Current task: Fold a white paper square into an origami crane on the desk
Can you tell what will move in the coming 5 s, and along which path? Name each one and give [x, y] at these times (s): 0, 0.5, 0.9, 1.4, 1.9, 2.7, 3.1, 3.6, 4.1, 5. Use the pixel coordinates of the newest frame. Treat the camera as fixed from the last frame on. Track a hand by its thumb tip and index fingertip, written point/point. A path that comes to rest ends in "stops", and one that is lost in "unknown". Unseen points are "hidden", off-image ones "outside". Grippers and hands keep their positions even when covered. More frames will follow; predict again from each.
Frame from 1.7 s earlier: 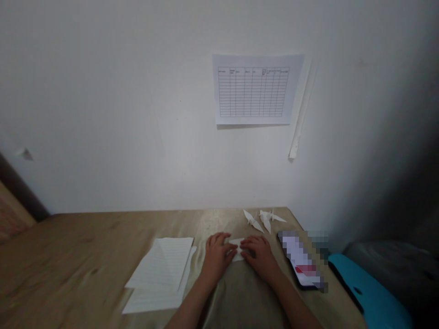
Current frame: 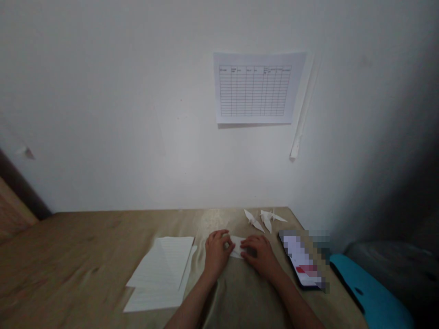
left hand: [232, 246]/[233, 247] [232, 245]/[234, 245] [232, 244]/[236, 238] [233, 245]/[234, 245] [232, 244]/[233, 244] [232, 245]/[234, 243] [233, 247]/[233, 245] [234, 249]/[234, 242] [229, 247]/[233, 236] [229, 247]/[234, 242]
right hand: [243, 254]/[240, 248] [243, 255]/[240, 248] [242, 256]/[240, 248] [244, 253]/[240, 249] [244, 250]/[240, 249] [245, 252]/[239, 247] [243, 251]/[239, 246] [242, 250]/[239, 245] [244, 253]/[238, 244] [255, 260]/[241, 247]

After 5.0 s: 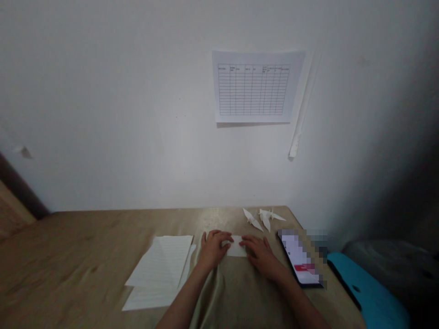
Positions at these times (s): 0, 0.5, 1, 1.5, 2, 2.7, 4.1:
left hand: [228, 245]/[233, 241] [226, 246]/[233, 241] [228, 247]/[231, 246] [229, 249]/[229, 245] [234, 261]/[228, 245] [231, 252]/[229, 240] [226, 243]/[230, 236]
right hand: [254, 259]/[240, 245] [246, 254]/[239, 249] [247, 257]/[239, 239] [249, 253]/[240, 246] [250, 254]/[240, 245] [251, 254]/[241, 246] [240, 244]/[239, 238]

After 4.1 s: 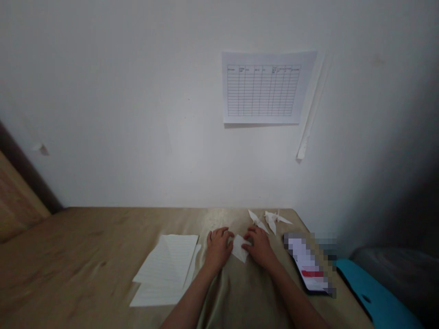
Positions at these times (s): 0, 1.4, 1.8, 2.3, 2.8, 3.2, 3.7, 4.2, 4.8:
small folded white paper square: [239, 248] [240, 250] [240, 250] [243, 238] [241, 237] [239, 243] [239, 245] stops
left hand: [230, 243]/[234, 237] [233, 249]/[236, 241] [232, 249]/[234, 241] [232, 246]/[233, 232] [229, 238]/[230, 228] [230, 241]/[232, 234] [237, 247]/[234, 234] [232, 246]/[235, 233] [239, 254]/[238, 238]
right hand: [245, 245]/[244, 239] [246, 247]/[242, 238] [246, 247]/[241, 236] [250, 234]/[249, 233] [246, 242]/[243, 242] [242, 244]/[240, 244] [247, 241]/[243, 240] [250, 246]/[244, 240] [255, 245]/[246, 245]

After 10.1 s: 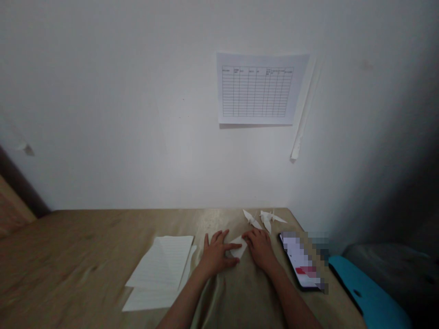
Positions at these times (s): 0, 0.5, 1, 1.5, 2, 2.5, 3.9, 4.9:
left hand: [239, 265]/[239, 246] [236, 255]/[239, 245] [237, 257]/[240, 246] unknown
right hand: [248, 240]/[243, 239] [246, 245]/[243, 239] [241, 256]/[242, 239] [240, 266]/[242, 240] [240, 258]/[242, 240] [248, 242]/[243, 239] [241, 261]/[244, 242] [248, 244]/[243, 242]

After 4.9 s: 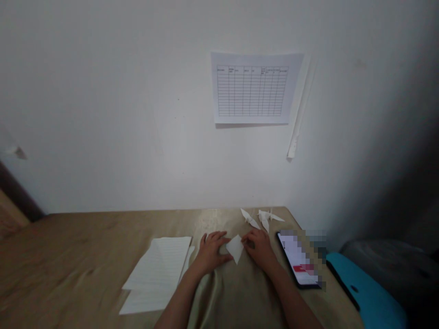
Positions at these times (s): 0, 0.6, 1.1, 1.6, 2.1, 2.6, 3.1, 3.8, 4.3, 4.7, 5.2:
left hand: [230, 259]/[231, 242] [225, 257]/[230, 247] [229, 252]/[230, 251] [226, 253]/[227, 252] [226, 252]/[228, 250] [227, 251]/[228, 250] [227, 251]/[229, 251] [229, 254]/[229, 250] [226, 251]/[229, 249] [225, 250]/[227, 249] [224, 257]/[227, 256]
right hand: [247, 243]/[242, 242] [242, 249]/[238, 247] [239, 250]/[235, 250] [236, 258]/[236, 250] [236, 257]/[236, 250] [238, 257]/[236, 250] [237, 257]/[234, 248] [235, 254]/[233, 246] [238, 256]/[233, 245] [239, 254]/[236, 246] [237, 256]/[236, 255]

